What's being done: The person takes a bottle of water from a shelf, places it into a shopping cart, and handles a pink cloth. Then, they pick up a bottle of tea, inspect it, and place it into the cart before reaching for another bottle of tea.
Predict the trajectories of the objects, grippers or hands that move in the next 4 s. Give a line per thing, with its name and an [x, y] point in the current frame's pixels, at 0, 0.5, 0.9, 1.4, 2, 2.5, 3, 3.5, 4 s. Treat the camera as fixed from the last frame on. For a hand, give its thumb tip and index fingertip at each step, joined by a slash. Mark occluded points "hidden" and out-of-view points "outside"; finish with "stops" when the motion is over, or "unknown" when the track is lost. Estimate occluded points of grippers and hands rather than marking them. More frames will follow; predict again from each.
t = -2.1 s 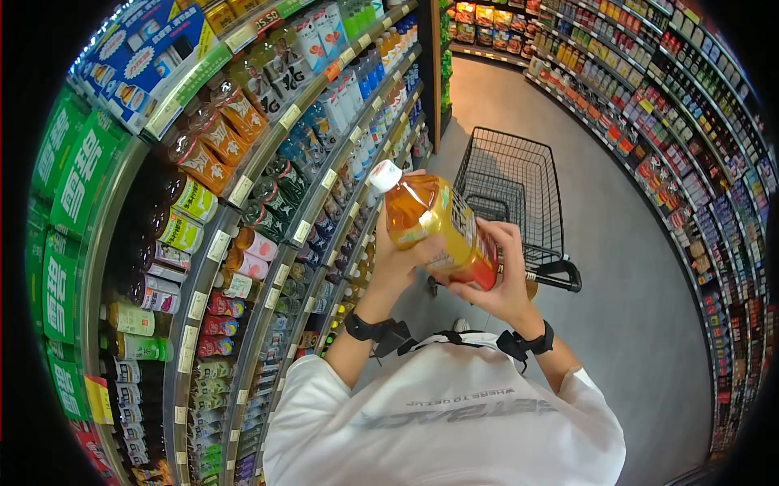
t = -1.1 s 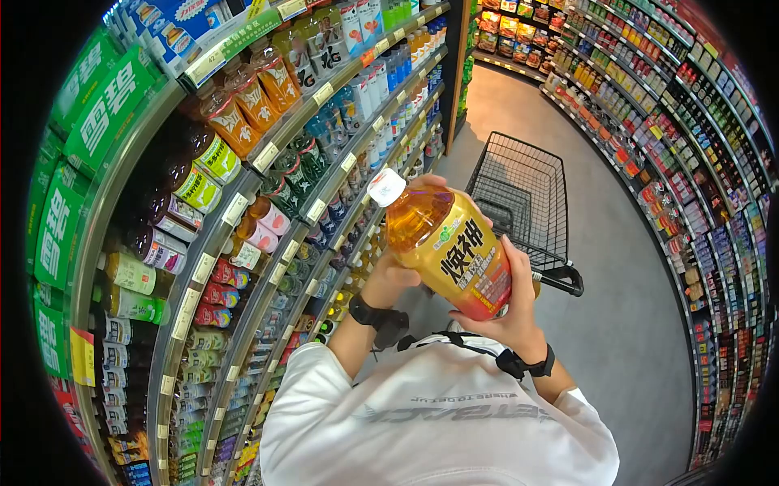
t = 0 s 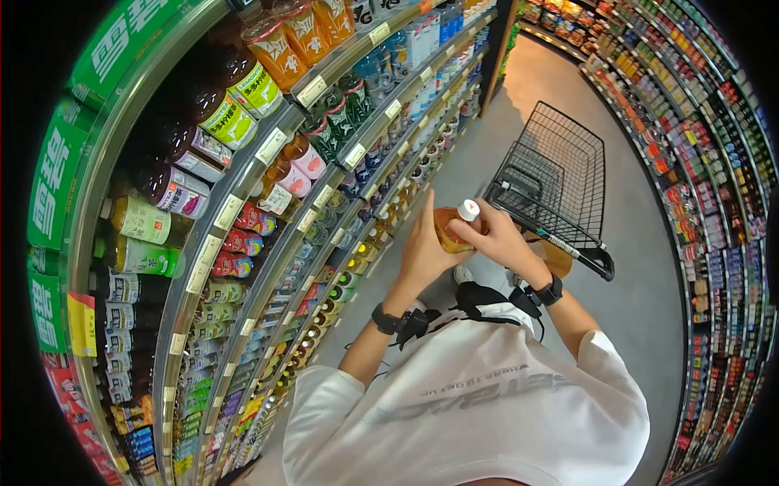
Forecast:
amber tea bottle with gold and red label and white cap: [454, 230] [491, 190] [457, 215] [375, 298] [357, 324] [342, 279] [338, 265] stops
left hand: [474, 251]/[431, 190] [495, 230]/[467, 175] [462, 243]/[430, 211] [395, 312]/[357, 296] [353, 320]/[364, 309] [341, 275]/[342, 281] [338, 258]/[329, 271] [335, 257]/[334, 270] [327, 262]/[327, 262]
right hand: [459, 223]/[470, 215] [500, 159]/[505, 168] [458, 182]/[458, 187] [372, 290]/[367, 278] [369, 326]/[360, 321] [373, 280]/[369, 271] [406, 272]/[402, 263] [404, 267]/[400, 260] [402, 266]/[399, 260]

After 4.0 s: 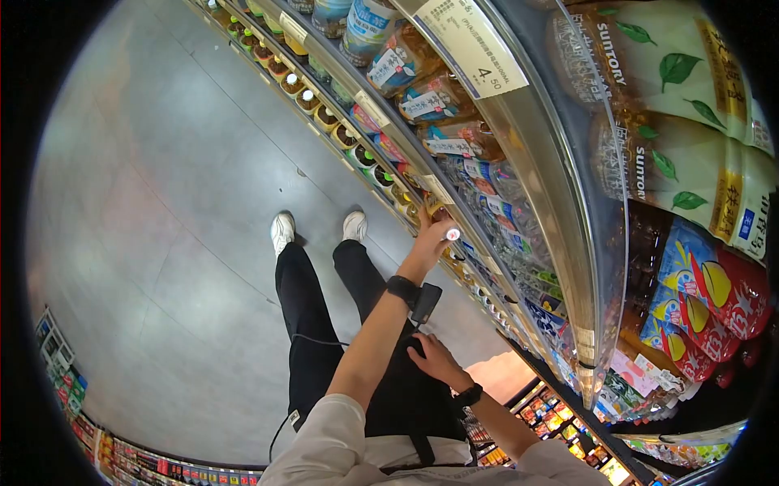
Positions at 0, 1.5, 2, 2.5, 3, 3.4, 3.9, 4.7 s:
left hand: [451, 218]/[446, 207] [431, 198]/[439, 200] [434, 195]/[433, 197] [438, 200]/[445, 207] [440, 200]/[441, 204] [427, 209]/[434, 213] [178, 207]/[197, 202] [242, 452]/[249, 434]
right hand: [410, 350]/[417, 335] [415, 348]/[420, 336] [416, 348]/[421, 335] [416, 347]/[420, 335] [414, 349]/[419, 336] [417, 344]/[421, 334] [448, 332]/[447, 327] [474, 478]/[484, 471]

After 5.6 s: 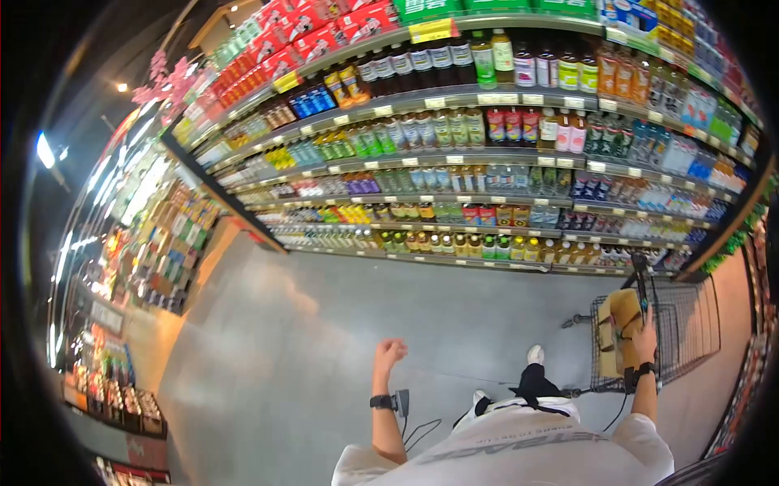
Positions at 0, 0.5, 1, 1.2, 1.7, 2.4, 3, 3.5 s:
black wire shopping cart: [657, 326] [660, 347] [655, 371] [649, 376] [649, 389] [610, 423] [594, 429] [602, 413]
left hand: [397, 340]/[401, 340] [377, 425]/[383, 427] [425, 407]/[425, 407] [433, 426]/[436, 424] [392, 446]/[398, 446] [352, 454]/[358, 455] [372, 448]/[377, 449] [370, 436]/[374, 438]
right hand: [637, 334]/[650, 304] [629, 360]/[646, 339] [621, 415]/[636, 399] [619, 430]/[630, 425] [615, 461]/[624, 460] outside outside outside

